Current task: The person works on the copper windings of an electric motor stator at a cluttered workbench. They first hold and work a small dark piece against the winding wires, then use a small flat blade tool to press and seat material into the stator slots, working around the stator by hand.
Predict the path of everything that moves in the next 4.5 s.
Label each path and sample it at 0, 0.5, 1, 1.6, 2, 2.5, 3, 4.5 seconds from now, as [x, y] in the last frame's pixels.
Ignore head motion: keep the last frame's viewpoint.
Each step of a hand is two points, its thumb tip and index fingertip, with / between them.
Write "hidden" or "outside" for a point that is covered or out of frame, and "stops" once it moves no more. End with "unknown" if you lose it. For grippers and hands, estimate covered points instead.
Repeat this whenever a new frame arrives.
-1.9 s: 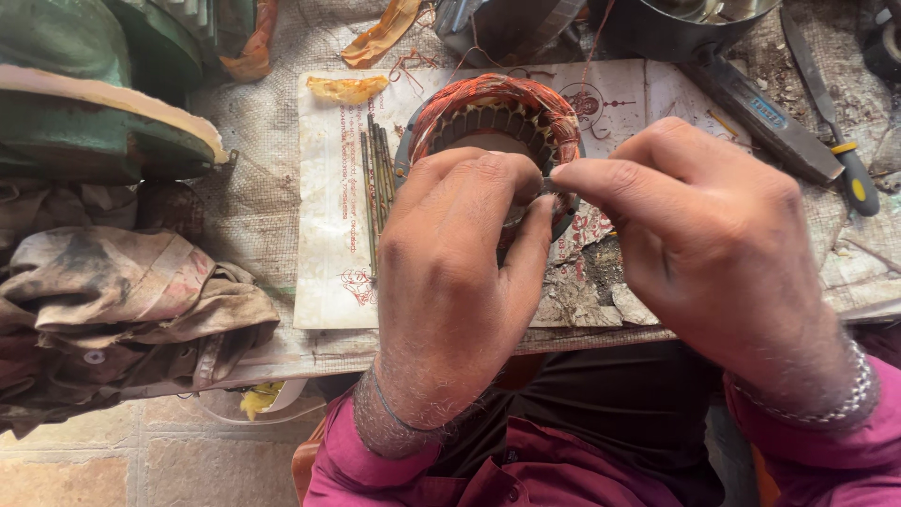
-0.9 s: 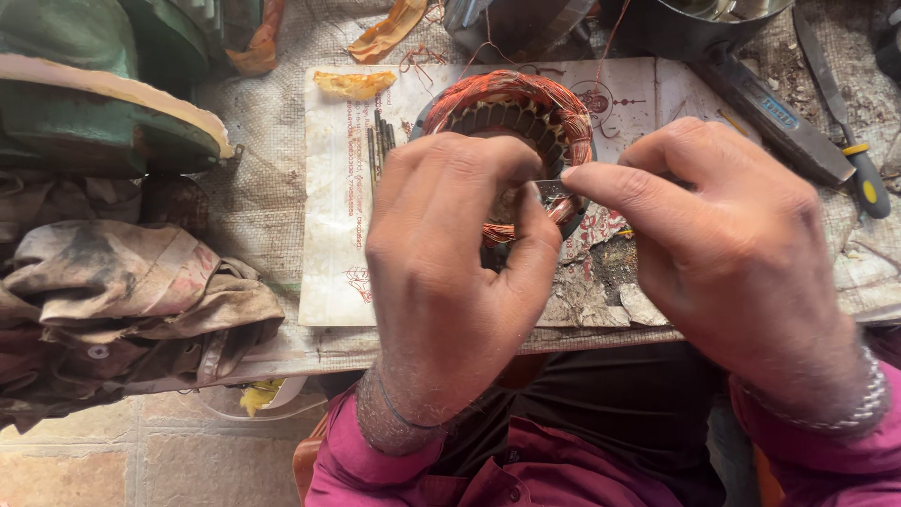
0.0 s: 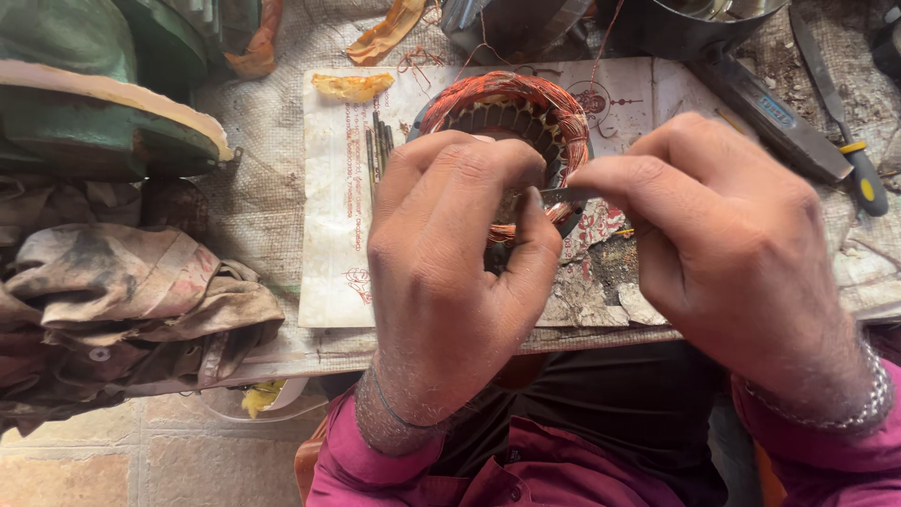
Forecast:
small flat metal blade: [569, 194] [596, 144] [596, 142] [629, 138] hidden hidden hidden hidden
left hand: [532, 197]/[531, 185] [553, 205]/[562, 159] [548, 204]/[558, 163] [550, 198]/[549, 161] [526, 218]/[542, 159] [535, 215]/[550, 160] [536, 202]/[543, 160] [556, 222]/[575, 179]
right hand: [646, 196]/[589, 175] [672, 142]/[649, 133] [666, 130]/[646, 128] [691, 159]/[683, 133] [688, 185]/[672, 165] [697, 183]/[656, 165] [710, 191]/[651, 173] [678, 207]/[666, 187]

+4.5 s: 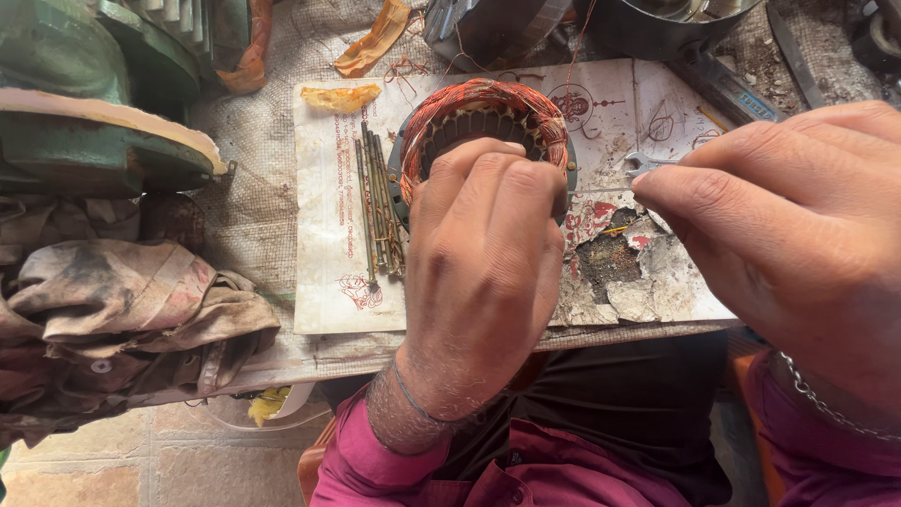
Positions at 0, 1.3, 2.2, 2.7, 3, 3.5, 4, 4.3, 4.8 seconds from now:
small flat metal blade: hidden [538, 186] [567, 144] [584, 118] [587, 107] [566, 141] [546, 169] [558, 184] hidden
left hand: [544, 223]/[558, 181] [410, 184]/[386, 138] [544, 232]/[520, 174] [543, 239]/[550, 186] [548, 236]/[540, 196] [531, 225]/[544, 174] [534, 246]/[539, 198] [552, 236]/[532, 177] [539, 193]/[545, 141]
right hand: [664, 204]/[649, 185] [623, 193]/[566, 172] [600, 211]/[546, 186] [636, 118]/[635, 110] [646, 116]/[632, 99] [612, 151]/[605, 128] [580, 195]/[572, 150] [606, 195]/[558, 160] [614, 181]/[563, 151]

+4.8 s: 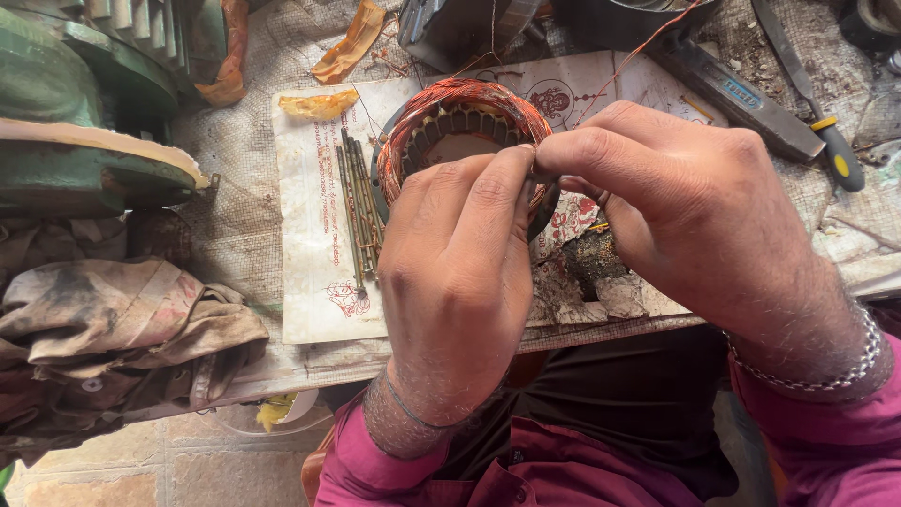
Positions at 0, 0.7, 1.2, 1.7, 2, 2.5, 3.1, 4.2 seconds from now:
left hand: [521, 193]/[522, 140] [518, 210]/[531, 163] [523, 208]/[529, 166] [521, 215]/[531, 160] [521, 212]/[531, 165] [524, 212]/[528, 174] [523, 213]/[527, 176] [525, 217]/[534, 174]
right hand: [599, 176]/[544, 149] [605, 181]/[562, 170] [605, 192]/[562, 178] [604, 191]/[562, 176] [575, 180]/[564, 171] [599, 168]/[552, 160] [603, 167]/[552, 162] [593, 202]/[549, 173]

